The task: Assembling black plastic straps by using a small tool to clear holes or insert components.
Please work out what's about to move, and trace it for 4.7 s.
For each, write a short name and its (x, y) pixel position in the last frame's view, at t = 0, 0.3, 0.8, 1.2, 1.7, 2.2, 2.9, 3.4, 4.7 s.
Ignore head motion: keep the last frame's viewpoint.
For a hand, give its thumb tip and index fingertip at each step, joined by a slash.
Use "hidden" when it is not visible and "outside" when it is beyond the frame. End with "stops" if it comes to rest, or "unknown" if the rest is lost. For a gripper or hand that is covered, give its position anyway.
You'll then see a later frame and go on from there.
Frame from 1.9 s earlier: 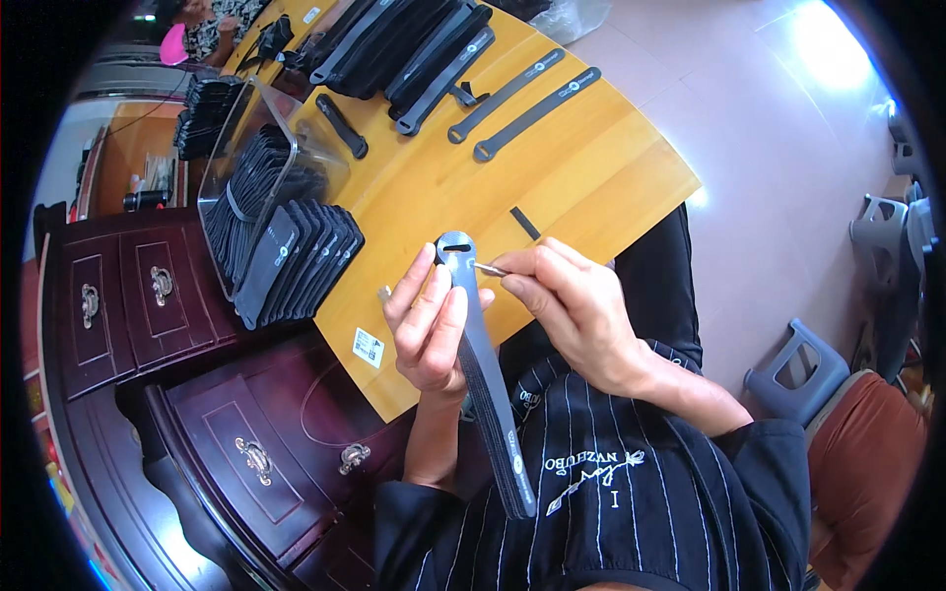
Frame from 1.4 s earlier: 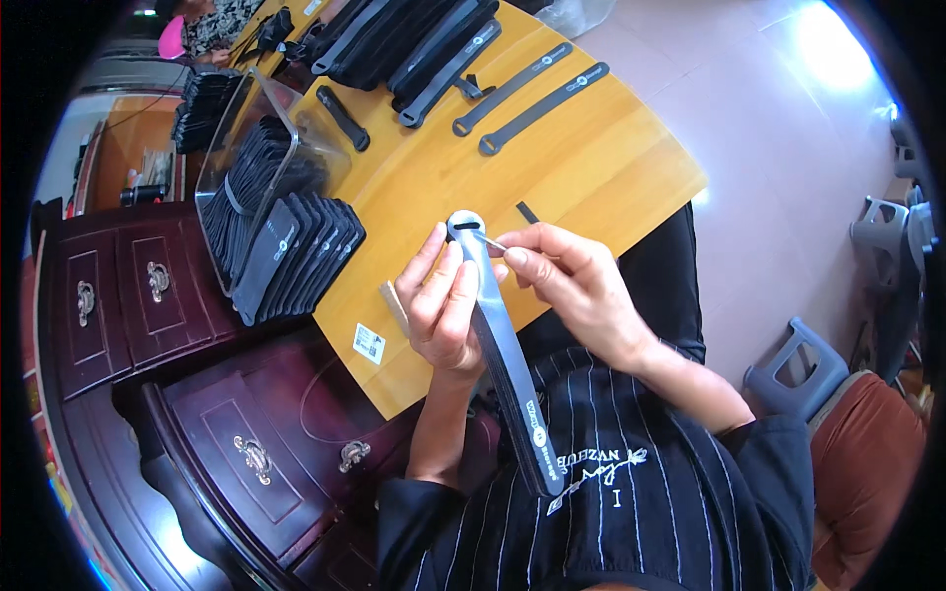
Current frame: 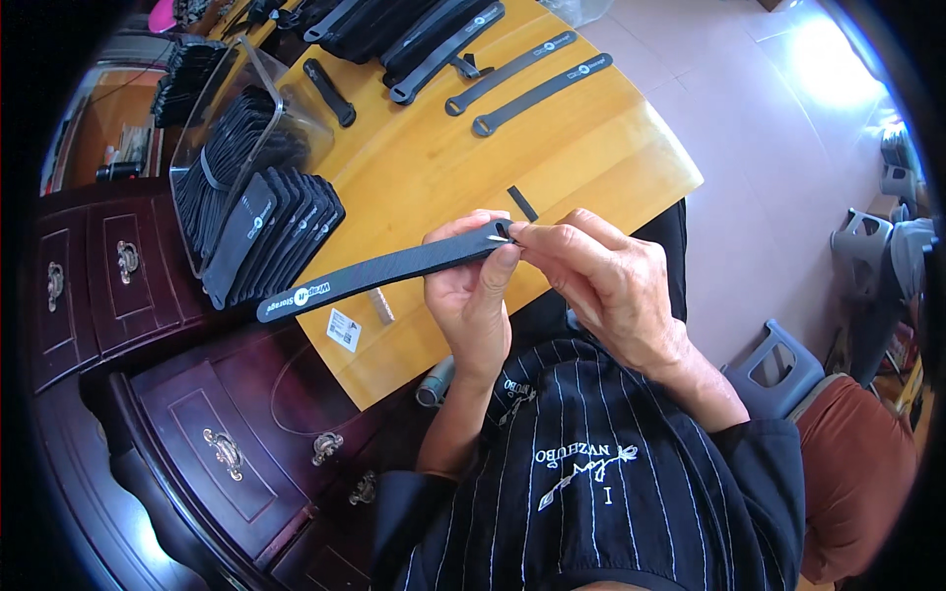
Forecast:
stack of black straps: (387, 267) (406, 258) (398, 275) (404, 271) (446, 241) (423, 228) (449, 249) (450, 242) (394, 274)
small metal hand tool: (507, 241) (528, 237) (472, 246) (488, 269) (508, 199) (555, 281) (734, 117) (554, 140) (554, 248)
black strap with white logo: hidden hidden hidden hidden (476, 260) (481, 276) (741, 75) (604, 113) (579, 118)
left hand: (510, 249)/(474, 220) (528, 267)/(510, 237) (497, 280)/(483, 263) (498, 295)/(499, 281) (513, 292)/(517, 294) (448, 268)/(484, 298) (461, 300)/(489, 336) (464, 294)/(492, 330) (445, 271)/(449, 228)
right hand: (541, 263)/(533, 239) (559, 248)/(545, 226) (517, 256)/(507, 239) (526, 287)/(504, 263) (551, 212)/(527, 189) (518, 319)/(501, 210) (723, 97)/(734, 90) (573, 152)/(582, 144) (570, 264)/(573, 246)

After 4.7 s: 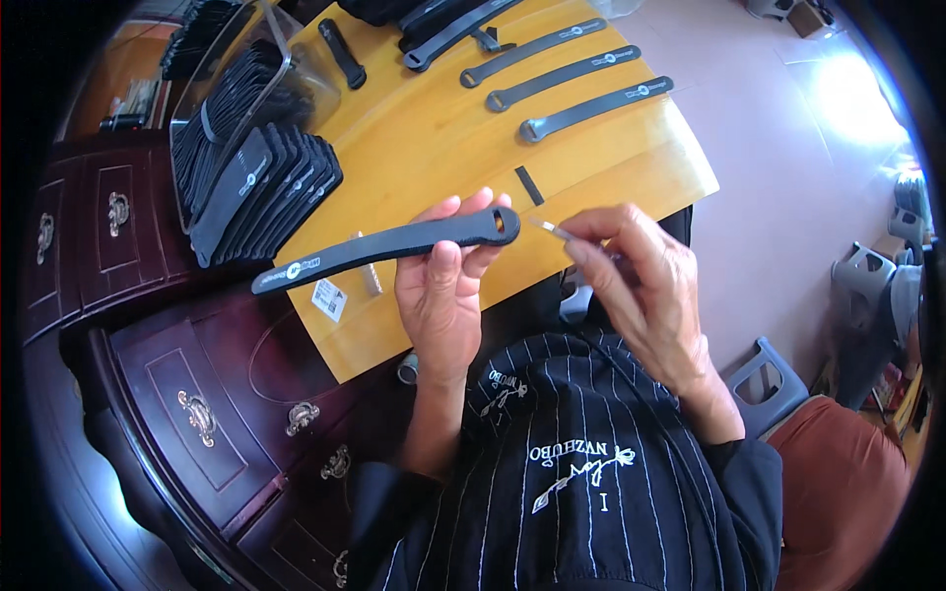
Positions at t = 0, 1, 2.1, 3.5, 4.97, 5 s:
stack of black straps: (387, 244) (401, 296) (481, 333) (366, 212) (508, 158) (514, 159)
small metal hand tool: (562, 233) (518, 258) (495, 204) (500, 200) (550, 219) (545, 223)
left hand: (442, 245)/(451, 200) (490, 257)/(457, 223) (502, 228)/(485, 228) (480, 201)/(468, 165) (487, 230)/(521, 277) (496, 233)/(528, 282)
right hand: (577, 252)/(581, 234) (540, 275)/(534, 249) (517, 230)/(507, 203) (537, 226)/(534, 205) (512, 262)/(512, 198) (507, 253)/(504, 209)

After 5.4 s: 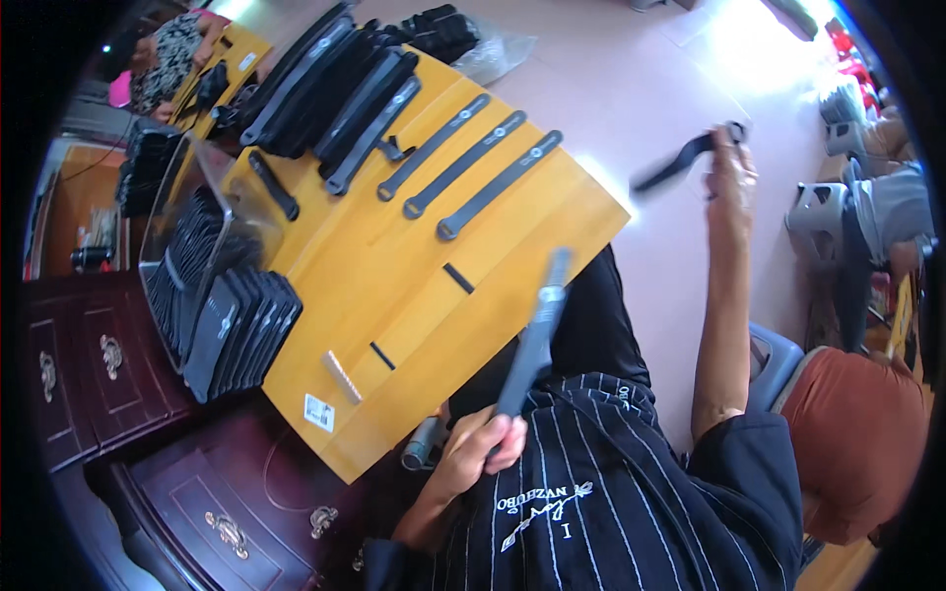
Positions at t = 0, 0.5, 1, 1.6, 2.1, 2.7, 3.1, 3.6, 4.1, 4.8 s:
stack of black straps: (529, 352) (410, 321) (377, 343) (364, 386) (312, 409) (322, 430) (341, 451) (387, 475) (389, 464) (369, 450)
small metal hand tool: (518, 270) (562, 227) (489, 238) (508, 246) (420, 379) (405, 382) (408, 383) (403, 370) (401, 356) (384, 340)
black strap with white logo: (686, 154) (578, 208) (535, 200) (525, 204) stops
left hand: (498, 416)/(502, 449) (440, 410)/(477, 396) (407, 406)/(446, 371) (441, 422)/(442, 372) (364, 388)/(343, 349) (373, 393)/(343, 366) (380, 400)/(349, 376) (399, 397)/(357, 391) (395, 373)/(358, 375) (371, 351)/(339, 351)
right hand: (721, 127)/(712, 138) (570, 238)/(573, 223) (500, 248)/(511, 238) (499, 272)/(509, 239) (443, 391)/(436, 373) (429, 394)/(415, 371) (435, 392)/(414, 372) (427, 379)/(410, 356) (423, 362)/(419, 347) (399, 349)/(398, 344)

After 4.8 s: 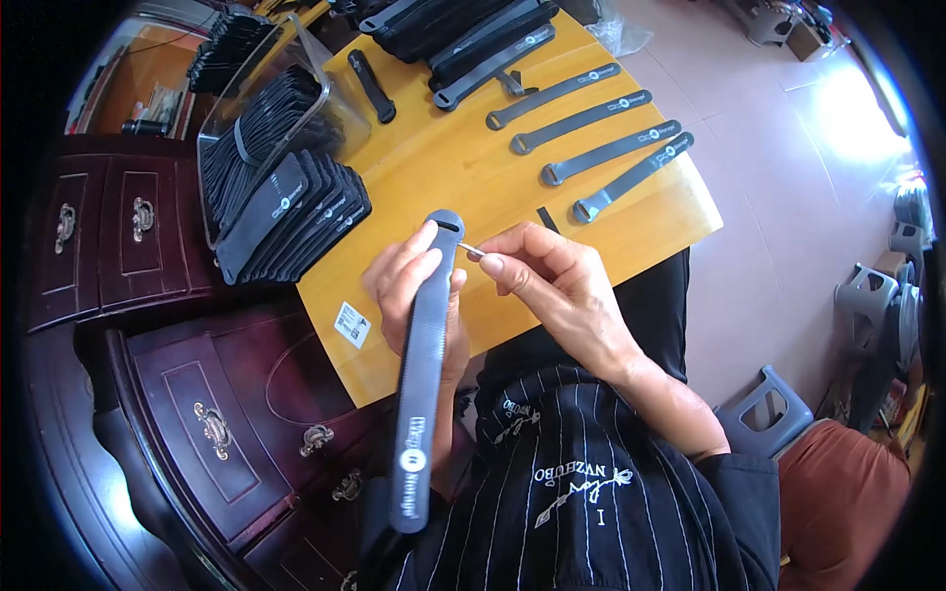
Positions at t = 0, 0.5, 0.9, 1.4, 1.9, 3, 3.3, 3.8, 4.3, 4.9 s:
stack of black straps: (421, 369) (340, 290) (349, 293) (350, 305) (477, 381) (422, 387) (336, 301) (401, 368) (404, 374) (414, 390)
small metal hand tool: (476, 254) (489, 236) (486, 259) (487, 262) (482, 265) (487, 258) (474, 263) (512, 320) (523, 354) (528, 402)
left hand: (457, 262)/(425, 250) (413, 271)/(402, 241) (438, 262)/(417, 237) (440, 268)/(419, 239) (479, 283)/(447, 280) (486, 298)/(461, 285) (437, 286)/(404, 268) (510, 338)/(478, 309) (532, 357)/(520, 325) (522, 398)/(535, 381)
right hand: (491, 267)/(488, 263) (506, 254)/(510, 239) (506, 276)/(507, 262) (508, 279)/(507, 261) (498, 281)/(501, 263) (496, 259)/(491, 239) (501, 286)/(490, 265) (546, 337)/(538, 314) (549, 370)/(541, 346) (548, 414)/(544, 396)

